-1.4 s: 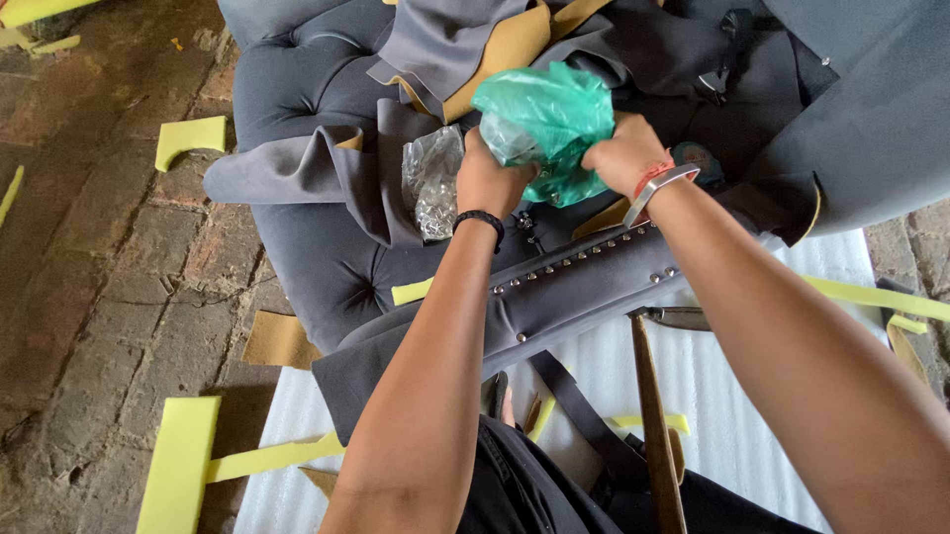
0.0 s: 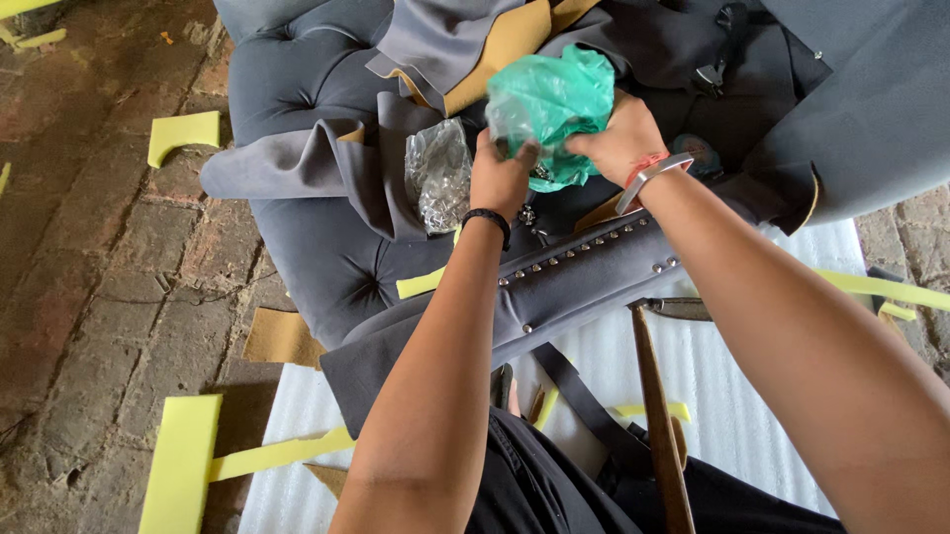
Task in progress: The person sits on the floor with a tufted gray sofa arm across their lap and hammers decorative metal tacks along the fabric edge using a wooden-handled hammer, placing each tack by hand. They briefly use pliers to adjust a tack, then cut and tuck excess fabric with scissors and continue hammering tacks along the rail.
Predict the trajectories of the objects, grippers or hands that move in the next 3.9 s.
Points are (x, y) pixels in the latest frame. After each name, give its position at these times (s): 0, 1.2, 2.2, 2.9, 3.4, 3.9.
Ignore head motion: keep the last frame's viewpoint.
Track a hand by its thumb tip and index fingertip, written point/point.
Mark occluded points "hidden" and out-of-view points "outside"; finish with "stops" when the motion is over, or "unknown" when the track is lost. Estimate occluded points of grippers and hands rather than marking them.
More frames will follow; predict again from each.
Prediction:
green plastic bag: (552, 116) (561, 106) (602, 117) stops
small gray and tan fabric scrap: (600, 214) (600, 214) (600, 214) (600, 214) (609, 199) (682, 294)
left hand: (541, 129)/(515, 104) (538, 151)/(508, 126) (521, 202)/(519, 191) (517, 223)/(541, 216) (498, 193)/(528, 169) (513, 222)/(537, 220)
right hand: (559, 139)/(564, 96) (565, 146)/(562, 128) (675, 318)/(679, 297) (627, 284)/(628, 266) (645, 207)/(643, 201) (652, 356)/(665, 329)

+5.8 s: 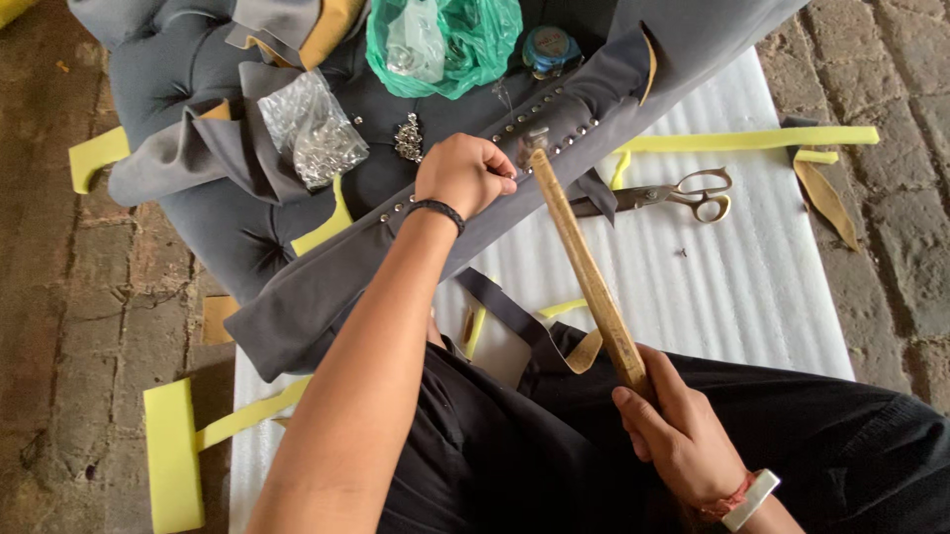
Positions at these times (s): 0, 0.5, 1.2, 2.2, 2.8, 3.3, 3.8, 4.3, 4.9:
wooden-handled hammer: (597, 297) (595, 298) (598, 298) (614, 309) (620, 307) (602, 315) (611, 308) (623, 305) (631, 297)
left hand: (511, 188)/(508, 175) (517, 188)/(506, 176) (522, 188)/(511, 173) (521, 183)/(511, 162) (521, 186)/(502, 151) (516, 194)/(502, 153) (511, 203)/(499, 171) stops
right hand: (616, 386)/(618, 348) (616, 369)/(619, 349) (616, 362)/(619, 344) (622, 346)/(626, 352) (622, 343)/(625, 351) (612, 357)/(619, 354) (616, 359)/(629, 349) (627, 357)/(634, 343) (631, 345)/(637, 349)

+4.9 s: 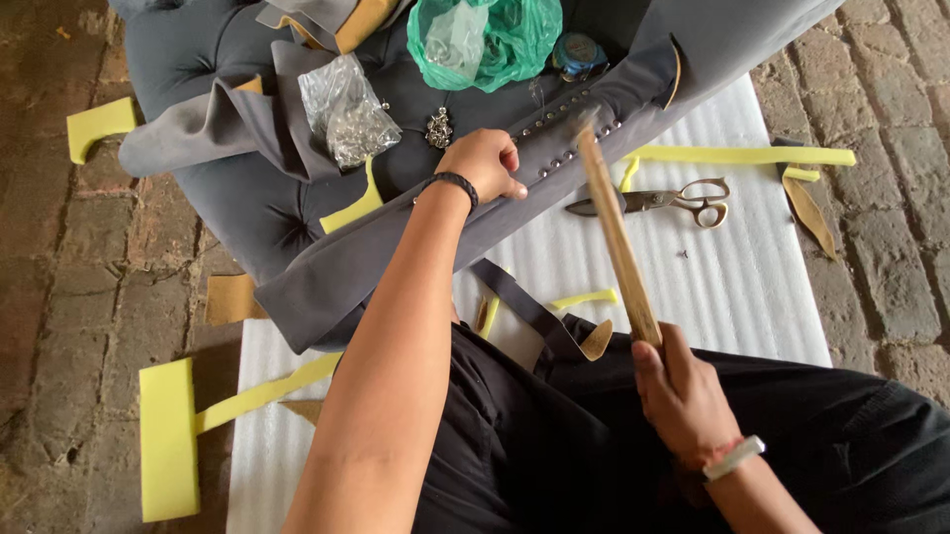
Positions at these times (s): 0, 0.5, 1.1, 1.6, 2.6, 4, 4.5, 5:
wooden-handled hammer: (635, 294) (629, 306) (622, 226) (605, 148) (557, 116) (614, 302) (633, 290) (633, 295)
silver dome-headed tack: hidden hidden (431, 141) (579, 220) (531, 178) stops
left hand: (520, 196)/(505, 168) (511, 176)/(502, 173) (425, 144)/(419, 143) (570, 224)/(560, 236) (522, 191)/(521, 180) (531, 189)/(519, 179) (529, 188)/(525, 177) (528, 186)/(515, 171)
right hand: (635, 338)/(639, 344) (634, 343)/(634, 357) (602, 305)/(600, 292) (578, 230)/(576, 232) (549, 171)/(550, 179) (621, 345)/(622, 339) (634, 339)/(634, 358) (631, 341)/(638, 362)

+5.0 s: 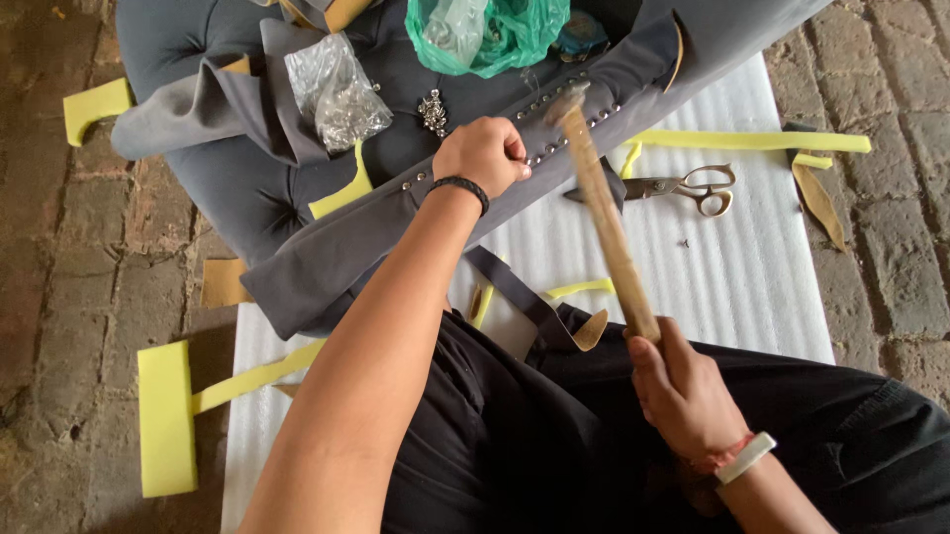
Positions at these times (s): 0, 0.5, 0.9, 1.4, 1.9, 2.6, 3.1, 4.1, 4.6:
wooden-handled hammer: (629, 285) (653, 254) (693, 221) (624, 294) (681, 224) (698, 228) (725, 189) (579, 114) (605, 120)
left hand: (526, 171)/(513, 156) (505, 189)/(486, 151) (501, 186)/(487, 154) (489, 171)/(484, 150) (485, 154)/(483, 148) (492, 156)/(491, 149) (472, 133)/(469, 129) (524, 195)/(524, 188) (527, 207)/(515, 188)
right hand: (625, 332)/(633, 353) (656, 330)/(646, 327) (671, 331)/(651, 321) (629, 325)/(629, 351) (694, 222)/(714, 216) (735, 231)/(744, 240) (720, 236)/(746, 235) (540, 195)/(540, 201) (538, 193)/(538, 194)

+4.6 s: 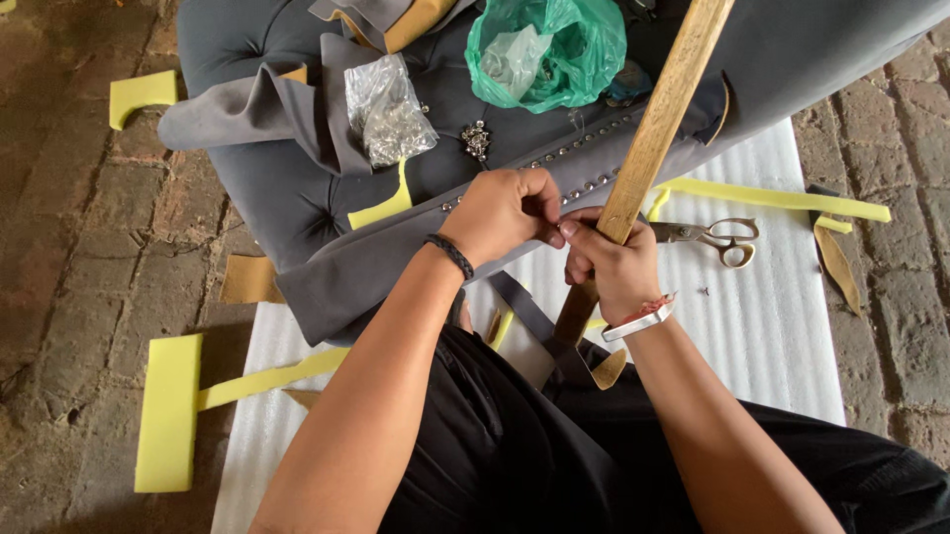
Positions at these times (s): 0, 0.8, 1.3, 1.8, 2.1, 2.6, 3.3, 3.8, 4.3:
wooden-handled hammer: (641, 163) (597, 133) (606, 134) (585, 141) (651, 275) (605, 327) (621, 336) (625, 338) (665, 304)
silver dome-headed tack: (558, 227) (552, 202) (554, 201) (544, 201) (556, 203) (544, 199) stops
left hand: (556, 238)/(547, 219) (542, 213)/(540, 204) (541, 210)/(543, 196) (549, 210)/(547, 202) (539, 211)/(538, 203) (535, 210)/(528, 197) (539, 211)/(537, 192) (534, 210)/(522, 182) (522, 211)/(511, 185)
right hand: (568, 226)/(567, 227) (567, 201)/(569, 206) (570, 198)/(569, 201) (557, 203)/(564, 219) (645, 342)/(636, 317) (622, 384)/(616, 387) (633, 381)/(626, 407) (632, 380)/(622, 395) (670, 378)/(644, 371)

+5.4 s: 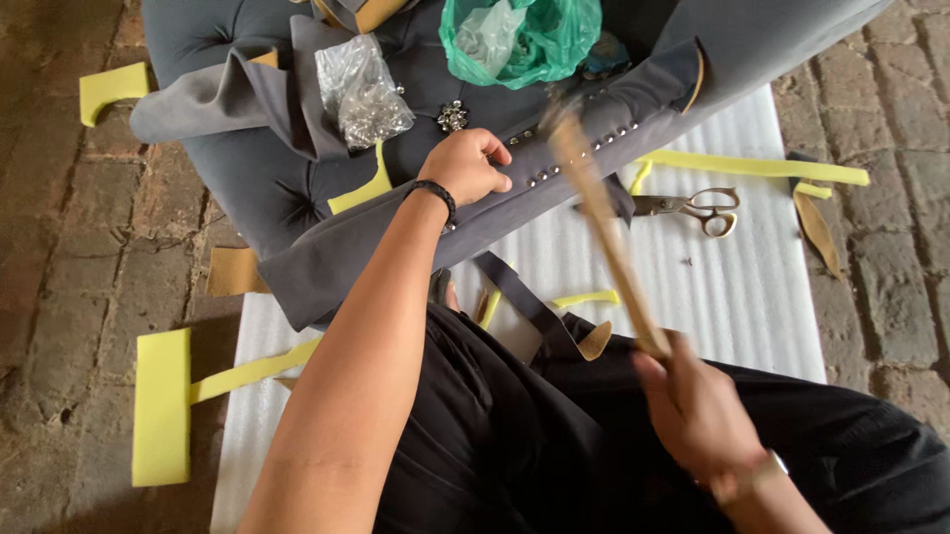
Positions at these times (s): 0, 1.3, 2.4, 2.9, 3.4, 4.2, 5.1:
wooden-handled hammer: (629, 294) (593, 137) (554, 123) (550, 125) (619, 242) (581, 302) (588, 300)
silver dome-headed tack: hidden (506, 182) (525, 190) (523, 186) stops
left hand: (506, 187)/(501, 163) (500, 179)/(503, 179) (516, 196)/(516, 184) (524, 201)/(522, 183) (515, 197)/(512, 190) (509, 190)/(503, 183) (520, 192)/(504, 186)
right hand: (644, 356)/(652, 341) (561, 222)/(558, 232) (537, 179)/(541, 187) (528, 181)/(537, 193) (624, 299)/(611, 283) (602, 371)/(601, 351) (604, 365)/(605, 347)

